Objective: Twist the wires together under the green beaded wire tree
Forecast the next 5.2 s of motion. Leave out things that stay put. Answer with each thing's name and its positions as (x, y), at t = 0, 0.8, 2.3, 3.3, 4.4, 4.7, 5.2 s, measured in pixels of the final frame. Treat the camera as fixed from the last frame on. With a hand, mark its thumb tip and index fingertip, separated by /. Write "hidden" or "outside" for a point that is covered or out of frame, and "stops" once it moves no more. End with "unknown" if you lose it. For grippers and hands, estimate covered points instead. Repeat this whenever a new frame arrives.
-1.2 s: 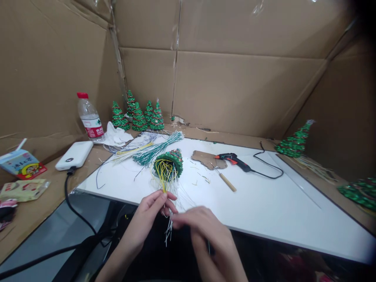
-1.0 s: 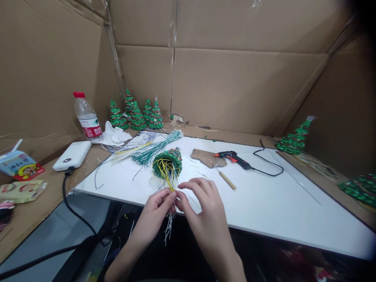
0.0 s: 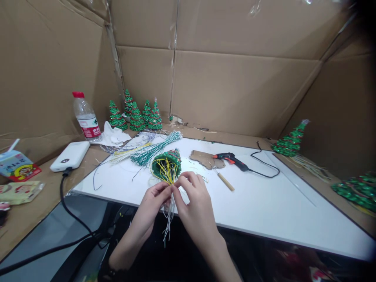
left hand: (174, 185)/(176, 189) (173, 179)/(175, 182) (174, 176)/(175, 177) (174, 178)/(174, 178) (175, 180)/(176, 180) (176, 180)/(177, 182) (173, 179)/(175, 181)
right hand: (178, 187)/(174, 192) (178, 189)/(176, 196) (178, 187)/(173, 184) (175, 187)/(173, 190) (178, 192)/(174, 190) (175, 188)/(171, 194) (181, 191)/(173, 199)

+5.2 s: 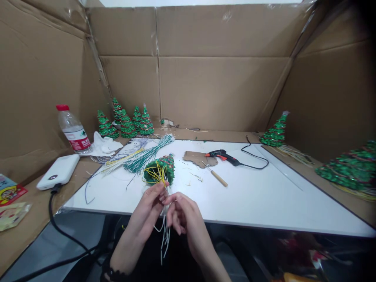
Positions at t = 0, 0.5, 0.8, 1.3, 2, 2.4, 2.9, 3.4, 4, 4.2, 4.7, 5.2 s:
left hand: (165, 184)/(168, 185) (164, 183)/(165, 184) (164, 184)/(166, 186) (164, 185)/(166, 186) (162, 186)/(164, 189) (164, 187)/(164, 188) (170, 190)/(171, 192) (167, 187)/(170, 193) (156, 201)/(163, 191) (154, 202)/(162, 185) (154, 208)/(160, 198) (158, 209)/(158, 198)
right hand: (174, 195)/(166, 204) (167, 199)/(165, 199) (167, 197)/(165, 203) (166, 195)/(164, 205) (165, 198)/(162, 206) (171, 198)/(167, 204) (172, 201)/(173, 209) (174, 206)/(173, 228) (189, 219)/(184, 217) (183, 223)/(181, 222) (182, 226)/(181, 232) (180, 226)/(178, 240)

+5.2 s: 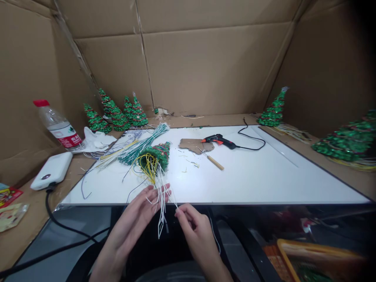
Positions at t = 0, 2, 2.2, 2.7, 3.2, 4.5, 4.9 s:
left hand: (153, 198)/(153, 187) (175, 177)/(176, 178) (175, 176)/(177, 176) (179, 175)/(179, 176) (178, 176)/(178, 180) (170, 171)/(170, 175) (169, 173)/(172, 175)
right hand: (177, 210)/(176, 223) (201, 207)/(191, 222) (198, 166)/(191, 170) (190, 202)/(194, 216) (186, 205)/(196, 220) (196, 198)/(194, 206) (196, 168)/(189, 161)

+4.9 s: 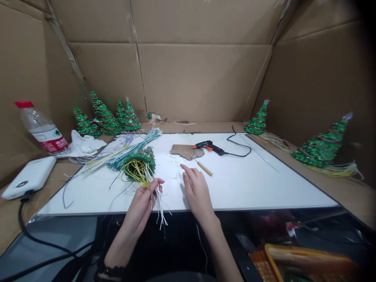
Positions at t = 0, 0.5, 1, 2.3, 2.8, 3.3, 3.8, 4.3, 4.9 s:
left hand: (158, 180)/(161, 182) (162, 182)/(161, 191) (158, 181)/(158, 190) (159, 180)/(161, 185) (158, 181)/(158, 192) (156, 178)/(157, 186) (160, 180)/(162, 182) stops
right hand: (185, 174)/(179, 167) (163, 225)/(159, 236) (163, 232)/(172, 261) (167, 212)/(169, 222) (165, 219)/(173, 233) (180, 200)/(182, 212) (170, 209)/(178, 216) (170, 211)/(176, 229) (171, 212)/(177, 226)

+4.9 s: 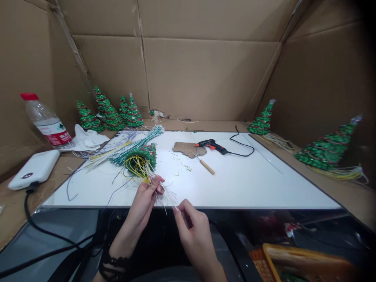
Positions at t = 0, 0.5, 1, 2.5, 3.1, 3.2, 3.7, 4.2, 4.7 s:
left hand: (161, 175)/(163, 181) (160, 174)/(160, 181) (157, 176)/(157, 180) stops
right hand: (174, 208)/(179, 223) (174, 233)/(180, 256) (187, 178)/(181, 170) (164, 192)/(164, 203) (162, 193)/(165, 205) (162, 193)/(165, 204) (160, 193)/(162, 203) (156, 195)/(157, 205) (161, 194)/(163, 206)

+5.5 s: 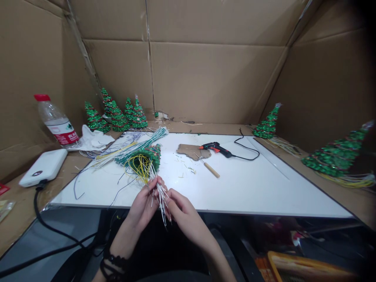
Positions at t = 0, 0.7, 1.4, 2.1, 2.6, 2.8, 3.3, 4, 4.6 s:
right hand: (166, 197)/(169, 210) (165, 207)/(163, 212) (160, 208)/(160, 217) (162, 205)/(165, 219) (165, 211)/(173, 227) (169, 215)/(179, 233) (186, 189)/(190, 205) (180, 197)/(177, 209) (181, 212)/(184, 224)

